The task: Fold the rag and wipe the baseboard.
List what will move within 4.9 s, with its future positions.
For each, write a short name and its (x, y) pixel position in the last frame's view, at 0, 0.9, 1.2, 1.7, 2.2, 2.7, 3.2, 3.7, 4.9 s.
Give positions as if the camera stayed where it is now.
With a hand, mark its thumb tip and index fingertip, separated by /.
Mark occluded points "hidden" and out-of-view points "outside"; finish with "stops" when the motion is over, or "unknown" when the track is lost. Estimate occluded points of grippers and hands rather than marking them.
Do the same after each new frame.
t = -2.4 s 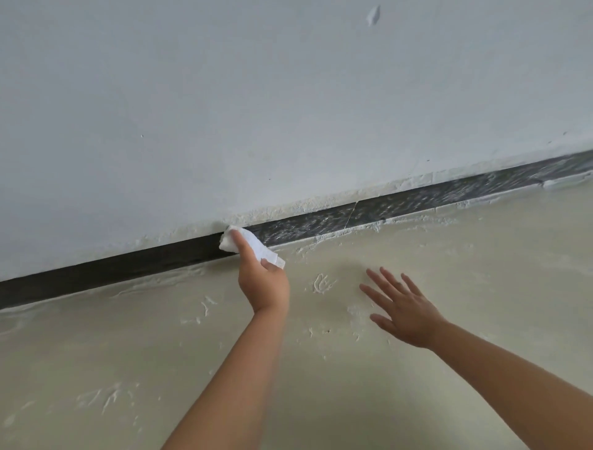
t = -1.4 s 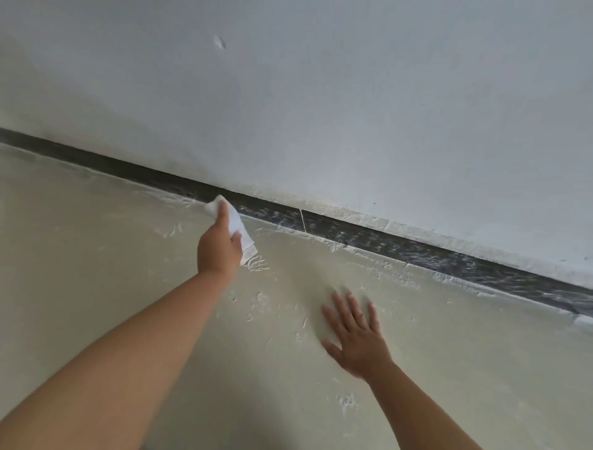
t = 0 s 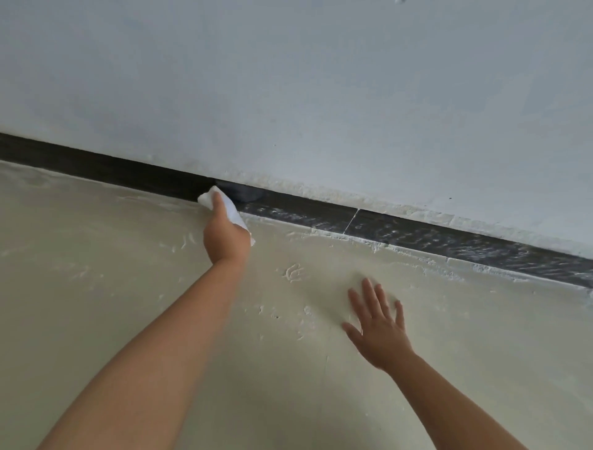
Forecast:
white rag: (225, 210) (293, 224) (316, 231) (371, 247) (385, 244) (238, 210) (353, 239) (217, 218) (257, 222)
left hand: (228, 224)/(213, 191) (299, 236)/(280, 199) (318, 237)/(293, 208) (367, 255)/(357, 215) (377, 257)/(374, 212) (237, 220)/(213, 186) (342, 252)/(338, 209) (215, 230)/(187, 199) (255, 235)/(245, 196)
right hand: (343, 321)/(352, 285) (375, 322)/(382, 290) (380, 340)/(404, 308) (380, 338)/(406, 306) (382, 337)/(402, 307) (378, 337)/(395, 304) (378, 336)/(391, 303) (372, 327)/(384, 298) (328, 326)/(330, 292)

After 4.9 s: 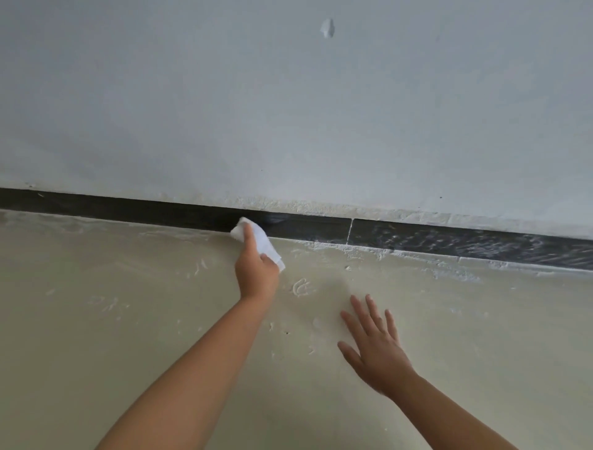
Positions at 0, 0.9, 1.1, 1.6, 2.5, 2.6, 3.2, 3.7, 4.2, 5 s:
white rag: (259, 242) (379, 255) (403, 263) (371, 243) (349, 279) (355, 289) (441, 292) (480, 288) (484, 292) (499, 292)
left hand: (259, 255)/(246, 219) (377, 262)/(347, 231) (399, 275)/(382, 235) (376, 255)/(351, 221) (344, 274)/(334, 238) (351, 282)/(339, 244) (443, 279)/(416, 243) (469, 275)/(482, 266) (462, 280)/(471, 269) (488, 287)/(509, 284)
right hand: (338, 338)/(339, 304) (405, 363)/(410, 330) (414, 357)/(417, 330) (426, 349)/(423, 312) (490, 370)/(473, 325) (501, 367)/(482, 321) (496, 330)/(484, 316) (497, 291)/(500, 250) (480, 292)/(481, 275) (499, 303)/(478, 281)

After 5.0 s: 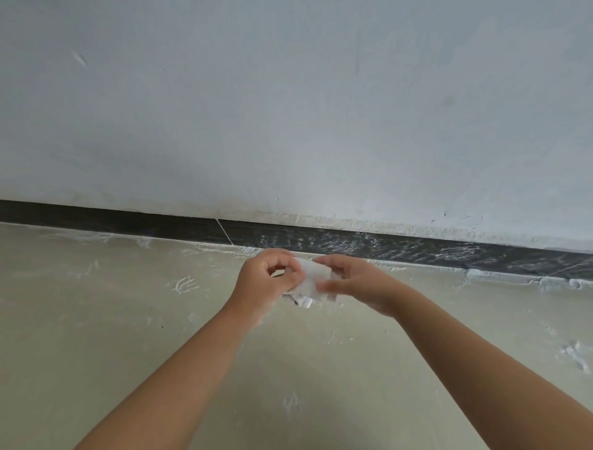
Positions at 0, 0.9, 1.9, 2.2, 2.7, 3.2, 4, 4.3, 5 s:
white rag: (310, 279) (222, 287) (239, 239) (196, 236) (213, 248) (248, 239) (298, 251) (266, 257) (240, 246)
left hand: (303, 275)/(302, 270) (213, 272)/(211, 262) (246, 245)/(202, 227) (202, 238)/(160, 225) (216, 247)/(202, 248) (251, 232)/(263, 235) (298, 251)/(282, 232) (260, 256)/(252, 234) (243, 236)/(221, 228)
right hand: (314, 289)/(305, 271) (317, 278)/(318, 271) (306, 338)/(306, 321) (303, 340)/(306, 326) (303, 342)/(306, 325) (305, 340)/(305, 321) (307, 348)/(306, 323) stops

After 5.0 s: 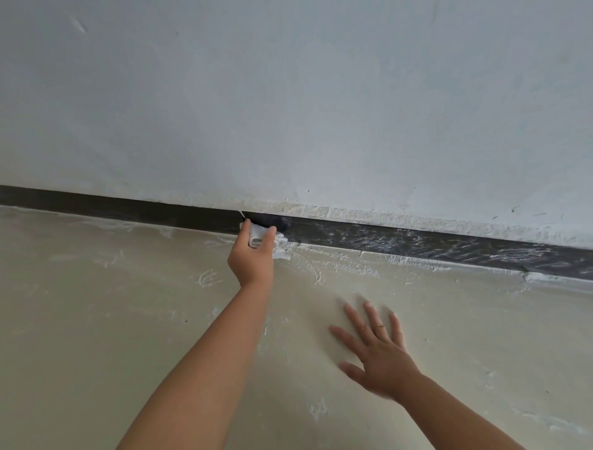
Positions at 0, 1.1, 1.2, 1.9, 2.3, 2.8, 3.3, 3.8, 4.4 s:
white rag: (265, 240) (227, 236) (237, 236) (212, 231) (290, 241) (284, 239) (302, 240) (332, 238) (345, 240)
left hand: (269, 229)/(245, 220) (236, 240)/(227, 225) (245, 239)/(235, 225) (221, 234)/(210, 225) (299, 241)/(284, 225) (294, 237)/(268, 221) (303, 244)/(285, 220) (334, 241)/(311, 217) (351, 238)/(318, 219)
right hand: (340, 356)/(335, 325) (339, 347)/(335, 322) (338, 348)/(337, 320) (335, 350)/(336, 320) (338, 346)/(337, 319) (343, 379)/(339, 338) (424, 358)/(409, 304) (401, 350)/(398, 310) (404, 362)/(400, 320)

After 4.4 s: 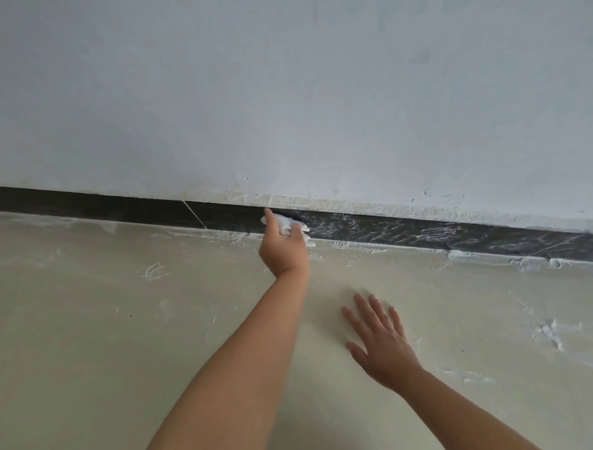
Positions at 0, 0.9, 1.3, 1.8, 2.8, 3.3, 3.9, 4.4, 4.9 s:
white rag: (288, 226) (319, 231) (268, 227) (325, 238) (344, 245) (226, 231) (295, 236) (302, 243) (334, 251)
left hand: (292, 224)/(262, 207) (324, 231)/(301, 209) (270, 231)/(247, 208) (322, 247)/(312, 218) (341, 251)/(326, 225) (224, 236)/(203, 215) (293, 240)/(271, 219) (299, 245)/(275, 224) (332, 256)/(330, 245)
right hand: (345, 337)/(342, 299) (348, 349)/(346, 314) (351, 342)/(352, 326) (346, 330)/(353, 324) (347, 316)/(347, 299) (346, 318)/(345, 300) (346, 315)/(346, 299) (346, 320)/(346, 301) (352, 313)/(350, 287)

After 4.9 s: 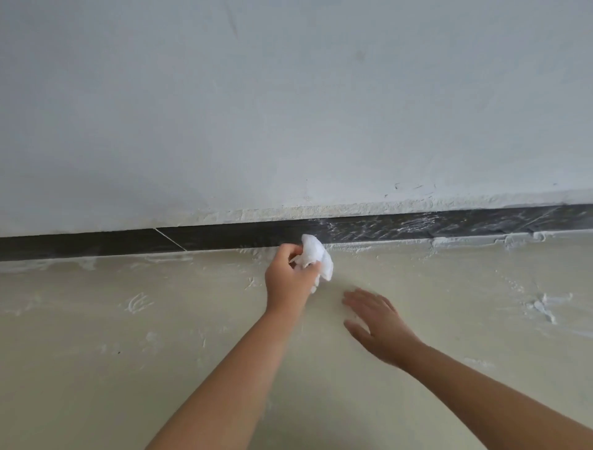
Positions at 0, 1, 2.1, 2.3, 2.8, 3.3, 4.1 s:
white rag: (315, 258) (345, 285) (440, 264) (447, 260) (501, 261) (501, 229) (502, 219)
left hand: (314, 263)/(310, 252) (328, 261)/(324, 279) (345, 277)/(331, 238) (328, 286)/(304, 246) (346, 288)/(339, 249) (304, 291)/(280, 282) (306, 289)/(279, 286)
right hand: (343, 317)/(338, 291) (340, 284)/(340, 246) (435, 269)/(439, 236) (443, 265)/(452, 237) (500, 276)/(515, 245) (486, 241)/(517, 215) (479, 235)/(527, 218)

